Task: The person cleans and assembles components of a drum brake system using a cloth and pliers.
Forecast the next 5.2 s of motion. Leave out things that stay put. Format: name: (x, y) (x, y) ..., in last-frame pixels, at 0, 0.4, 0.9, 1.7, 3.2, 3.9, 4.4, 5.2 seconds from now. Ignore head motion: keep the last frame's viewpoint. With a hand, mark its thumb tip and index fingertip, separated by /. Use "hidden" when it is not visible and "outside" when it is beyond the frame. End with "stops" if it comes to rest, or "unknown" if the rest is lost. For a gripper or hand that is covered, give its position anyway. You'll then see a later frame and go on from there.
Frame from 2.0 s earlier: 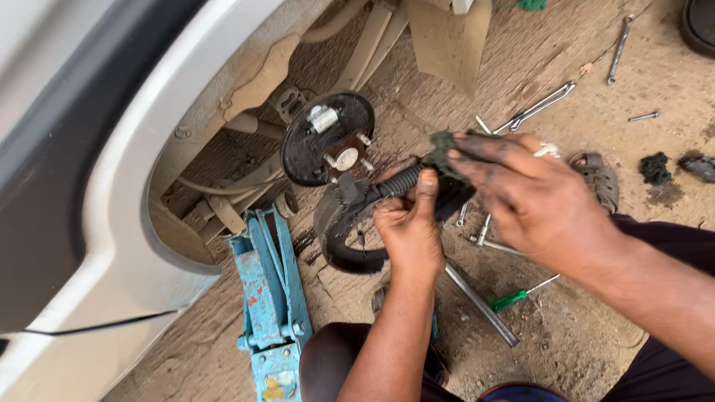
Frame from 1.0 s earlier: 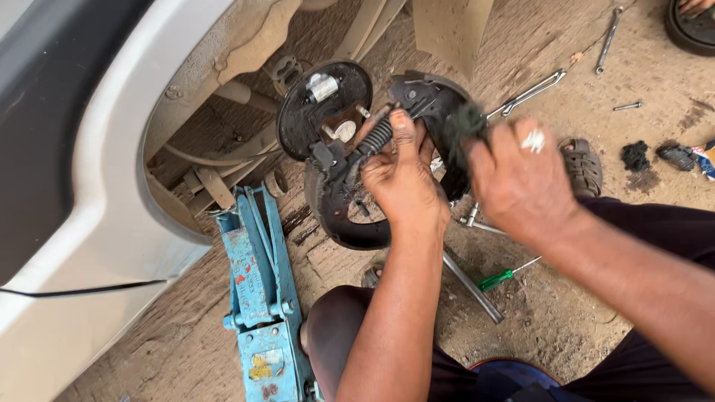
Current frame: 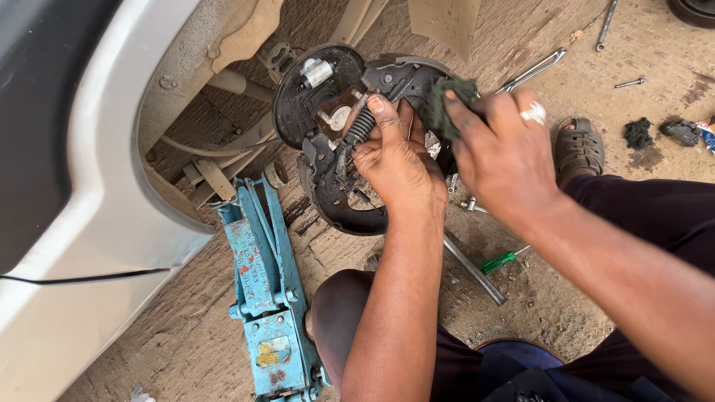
brake shoe assembly with spring: (380, 143) (381, 150) (380, 149) (383, 133) (389, 129) (395, 129) (452, 123) (433, 180)
dark green cleaning cloth: (449, 105) (448, 166) (440, 155) (450, 124) (457, 116) (474, 156) (621, 195) (443, 152)
left hand: (376, 100)/(390, 100) (387, 105)/(399, 110) (378, 104)/(391, 108) (381, 94)/(387, 94) (396, 91)/(413, 109) (400, 72)/(407, 103) (484, 135)/(487, 145) (448, 200)/(440, 194)
right hand: (463, 145)/(454, 108) (457, 184)/(455, 157) (457, 192)/(456, 156) (467, 118)/(469, 100) (484, 136)/(474, 114) (476, 181)/(478, 176) (619, 174)/(623, 169) (499, 202)/(459, 178)

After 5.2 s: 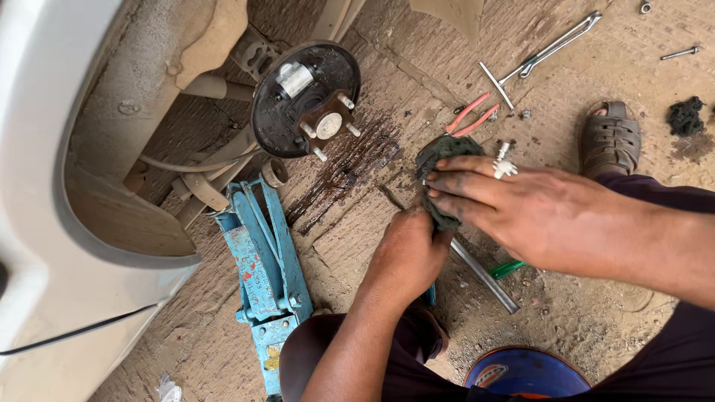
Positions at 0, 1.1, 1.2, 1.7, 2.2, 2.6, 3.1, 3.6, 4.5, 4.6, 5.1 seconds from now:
brake shoe assembly with spring: (433, 207) (423, 176) (420, 186) (413, 195) (427, 205) (489, 249) (453, 226) (447, 205) (460, 194) (461, 188) (436, 187)
dark green cleaning cloth: (445, 173) (511, 182) (529, 173) (494, 194) (495, 225) (559, 129) (497, 200) (461, 213) (498, 202) (495, 201) (463, 160)
left hand: (449, 230)/(441, 221) (429, 216)/(404, 176) (433, 230)/(420, 189) (430, 245)/(444, 202) (435, 249)/(456, 205) (483, 289)/(518, 242) (458, 268)/(458, 213) (462, 244)/(459, 233) (481, 231)/(492, 212) (476, 236)/(479, 210) (454, 202)/(458, 187)
right hand: (507, 231)/(463, 201) (542, 196)/(514, 183) (557, 161)/(531, 151) (541, 237)/(481, 221) (547, 237)/(501, 226) (597, 137)/(552, 122) (563, 209)/(520, 198) (536, 262)/(483, 233) (551, 229)/(530, 210) (542, 236)/(539, 221) (501, 221)/(460, 194)

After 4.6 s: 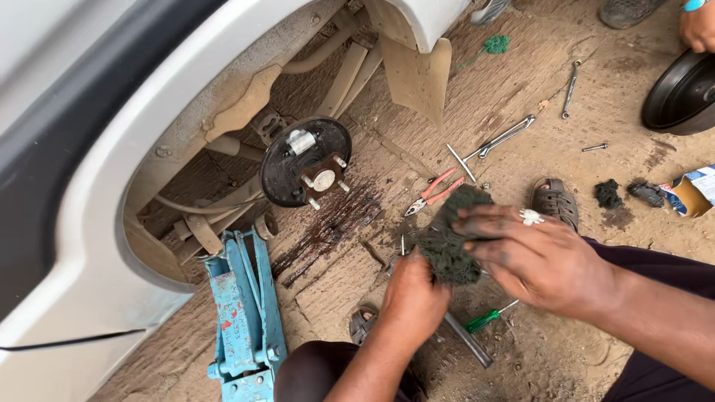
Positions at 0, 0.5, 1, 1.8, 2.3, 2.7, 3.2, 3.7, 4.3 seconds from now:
brake shoe assembly with spring: (430, 237) (409, 233) (409, 221) (419, 226) (425, 230) (409, 239) (412, 223) (418, 235) (417, 251)
dark green cleaning cloth: (454, 240) (428, 205) (440, 184) (455, 174) (446, 172) (431, 181) (460, 214) (447, 177) (413, 193)
left hand: (443, 278)/(445, 256) (424, 245)/(427, 235) (421, 246)/(422, 250) (418, 260)/(419, 253) (424, 261)/(422, 248) (417, 260)/(420, 259) (411, 236)/(418, 256) (399, 211)/(413, 227) (392, 218)/(409, 231)
right hand: (492, 270)/(486, 255) (458, 254)/(426, 230) (444, 233)/(423, 207) (466, 184)/(455, 162) (447, 174)/(435, 164) (441, 191)/(424, 173) (477, 194)/(465, 198) (446, 175)/(451, 170) (432, 221)/(420, 189)

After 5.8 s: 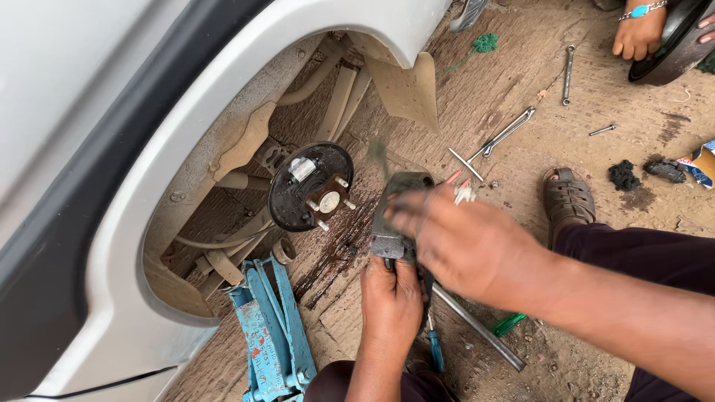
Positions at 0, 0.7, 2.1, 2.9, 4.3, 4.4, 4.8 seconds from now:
brake shoe assembly with spring: (400, 223) (418, 231) (406, 225) (430, 237) (419, 244) (420, 245) (408, 245)
dark green cleaning cloth: (400, 190) (417, 223) (406, 214) (435, 184) (450, 189) (462, 214) (457, 178)
left hand: (407, 247)/(413, 252) (420, 259)/(413, 245) (414, 247)/(388, 208) (429, 269)/(414, 239) (417, 257)/(424, 265) (410, 254)/(418, 268) (388, 253)/(402, 267)
right hand: (422, 223)/(406, 195) (432, 243)/(404, 227) (433, 227)/(409, 206) (472, 207)/(434, 199) (468, 213)/(446, 183) (470, 233)/(453, 212) (472, 185)/(474, 165)

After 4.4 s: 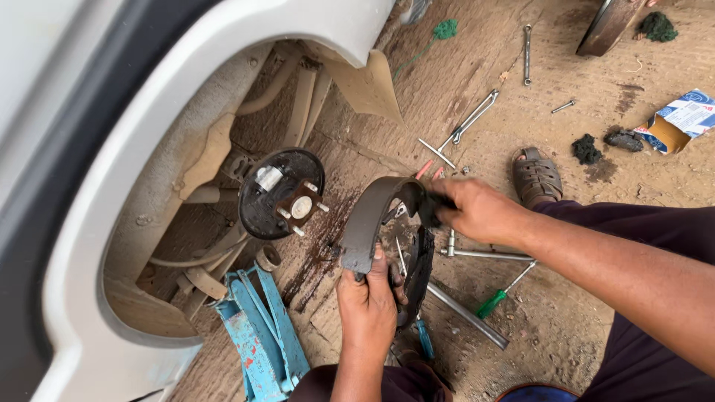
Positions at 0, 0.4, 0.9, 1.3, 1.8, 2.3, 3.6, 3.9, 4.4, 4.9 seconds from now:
brake shoe assembly with spring: (389, 240) (374, 243) (380, 245) (374, 239) (379, 236) (374, 238) (359, 254) (362, 255) (365, 266) (380, 283)
dark green cleaning cloth: (431, 203) (415, 171) (400, 197) (392, 194) (392, 184) (373, 201) (357, 268) (363, 222) (398, 209) (371, 258)
left hand: (379, 251)/(390, 263) (354, 253)/(371, 264) (359, 244)/(371, 255) (353, 242)/(369, 257) (372, 238)/(388, 257) (361, 239)/(384, 240) (309, 238)/(359, 230) (324, 237)/(350, 219) (314, 238)/(365, 234) (317, 236)/(364, 223)
right hand: (440, 221)/(422, 203) (430, 176)/(431, 157) (415, 210)/(405, 190) (412, 211)/(408, 190) (399, 189)/(394, 181) (380, 211)/(376, 191) (379, 287)/(368, 272) (367, 266)/(356, 228) (388, 244)/(383, 211) (402, 302)/(385, 273)

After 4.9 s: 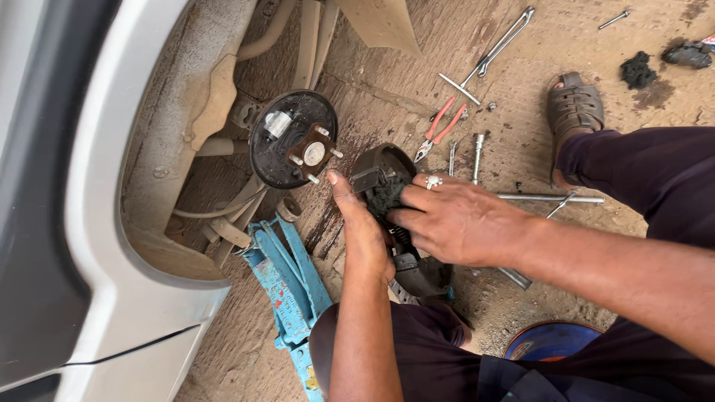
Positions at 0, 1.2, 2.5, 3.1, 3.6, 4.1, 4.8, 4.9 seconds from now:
brake shoe assembly with spring: (397, 223) (400, 221) (399, 199) (398, 208) (385, 209) (387, 208) (375, 192) (372, 200)
dark green cleaning cloth: (387, 199) (400, 211) (432, 225) (457, 215) (406, 225) (413, 230) (393, 232) (414, 244)
left hand: (329, 177)/(379, 163) (338, 175)/(378, 169) (390, 173)/(396, 172) (383, 183)/(387, 186) (371, 195)/(380, 190) (373, 187)/(383, 179) (359, 177)/(374, 166) (352, 178)/(364, 171)
right hand: (419, 241)/(402, 213) (413, 228)/(406, 211) (446, 234)/(449, 220) (456, 204)/(463, 194) (425, 242)/(415, 230) (415, 243)/(403, 222) (414, 244)/(406, 215) (433, 271)/(417, 245)

